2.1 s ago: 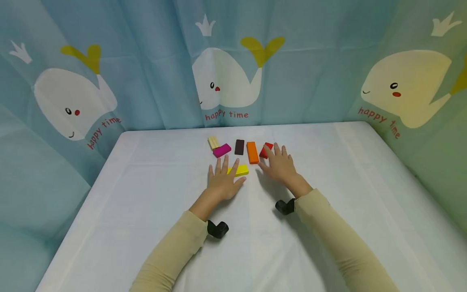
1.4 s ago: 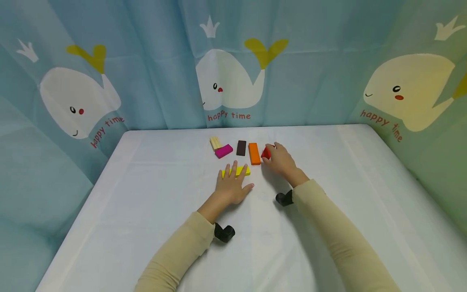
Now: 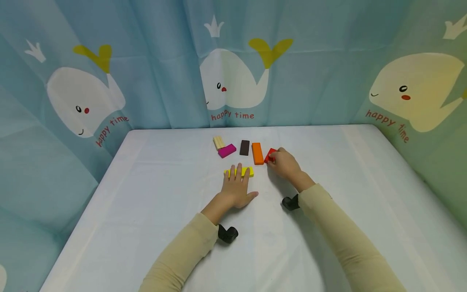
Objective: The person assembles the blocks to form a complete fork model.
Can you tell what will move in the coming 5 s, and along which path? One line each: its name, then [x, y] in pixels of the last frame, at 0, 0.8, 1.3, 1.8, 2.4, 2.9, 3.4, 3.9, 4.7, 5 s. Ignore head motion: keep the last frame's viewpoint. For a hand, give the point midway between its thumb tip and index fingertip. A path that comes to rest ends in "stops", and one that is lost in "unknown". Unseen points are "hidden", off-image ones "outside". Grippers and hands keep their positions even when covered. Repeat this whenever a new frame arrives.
red block: [271, 156] [271, 158] [271, 163] [271, 166] [270, 168] [269, 169] [269, 170] [269, 171] [267, 175] [268, 175]
right hand: [278, 162] [279, 164] [280, 169] [278, 173] [278, 176] [278, 176] [279, 176] [278, 177] [276, 182] [276, 183]

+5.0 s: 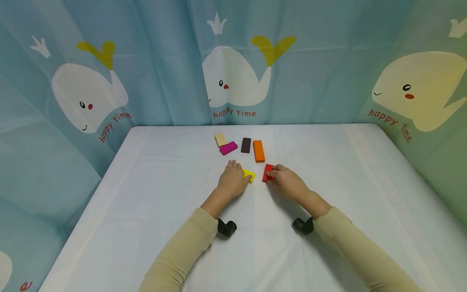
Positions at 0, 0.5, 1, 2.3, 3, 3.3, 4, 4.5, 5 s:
red block: [269, 173] [269, 173] [267, 175] [266, 181] [262, 187] [260, 190] [256, 195] stops
yellow block: [243, 174] [241, 174] [243, 173] [244, 172] [246, 171] [247, 171] [251, 171] [253, 171] [255, 172]
left hand: [253, 170] [254, 175] [254, 173] [257, 175] [258, 172] [259, 171] [263, 174] stops
right hand: [277, 181] [277, 180] [276, 182] [275, 189] [272, 195] [271, 199] [267, 203] stops

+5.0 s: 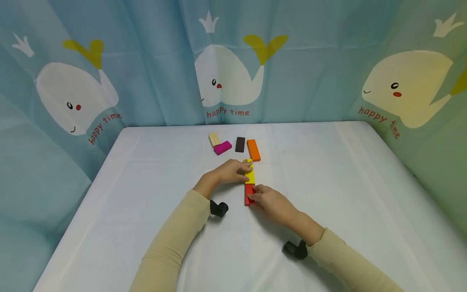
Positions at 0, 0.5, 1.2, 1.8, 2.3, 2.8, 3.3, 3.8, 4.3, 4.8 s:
left hand: [260, 174] [261, 175] [261, 178] [261, 178] [261, 181] stops
right hand: [260, 203] [259, 205] [259, 206] [259, 205] [260, 205] [258, 206] [257, 204] [258, 203] [259, 187] [264, 172]

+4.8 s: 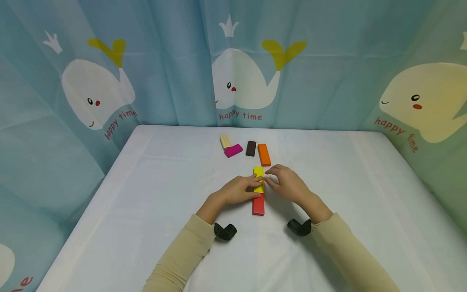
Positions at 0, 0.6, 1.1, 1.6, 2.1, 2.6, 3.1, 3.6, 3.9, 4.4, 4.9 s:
right hand: [274, 178] [273, 167] [274, 163] [272, 162] [273, 163] [274, 165] [274, 165] [276, 165] stops

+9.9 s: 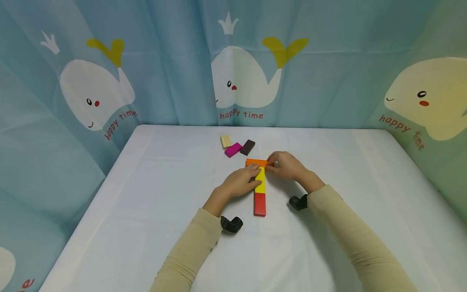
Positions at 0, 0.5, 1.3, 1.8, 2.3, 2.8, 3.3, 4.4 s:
dark brown block: [248, 148] [248, 148] [248, 148] [247, 147] [247, 147] [249, 148] [252, 149] [259, 150]
right hand: [276, 168] [268, 157] [261, 151] [257, 150] [255, 151] [258, 152] [262, 154] [269, 155]

